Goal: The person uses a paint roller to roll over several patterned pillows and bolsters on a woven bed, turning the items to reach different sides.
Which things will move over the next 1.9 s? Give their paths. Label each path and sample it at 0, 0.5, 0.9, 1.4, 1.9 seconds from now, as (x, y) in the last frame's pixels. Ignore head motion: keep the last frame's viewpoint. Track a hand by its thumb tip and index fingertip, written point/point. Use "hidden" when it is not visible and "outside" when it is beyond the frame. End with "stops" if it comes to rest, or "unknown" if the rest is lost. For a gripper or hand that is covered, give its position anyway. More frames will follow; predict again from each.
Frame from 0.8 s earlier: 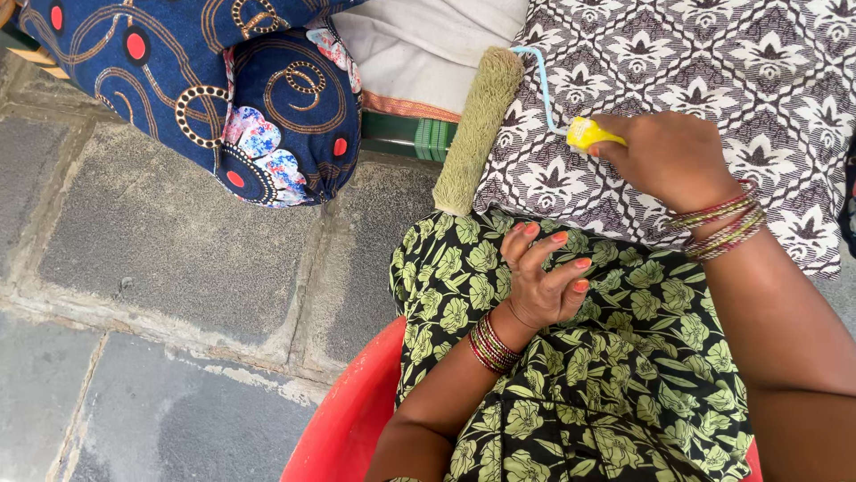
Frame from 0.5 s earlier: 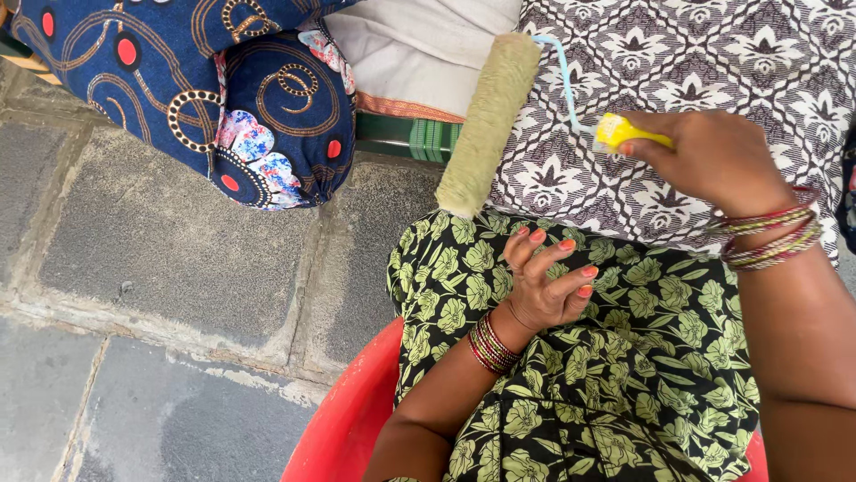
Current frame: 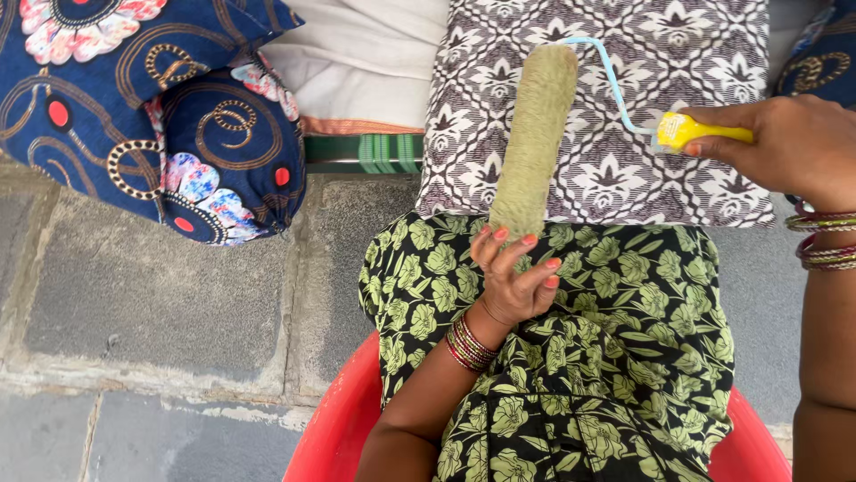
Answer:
paint roller with yellow handle: (535, 141) (631, 153) (710, 166) (769, 168) (750, 67)
left hand: (558, 278)/(560, 261) (594, 230)/(594, 207) (615, 221)/(621, 198) (652, 210)/(662, 195) (610, 175)/(585, 143)
right hand: (691, 152)/(698, 115) (826, 162)/(824, 133) outside outside outside

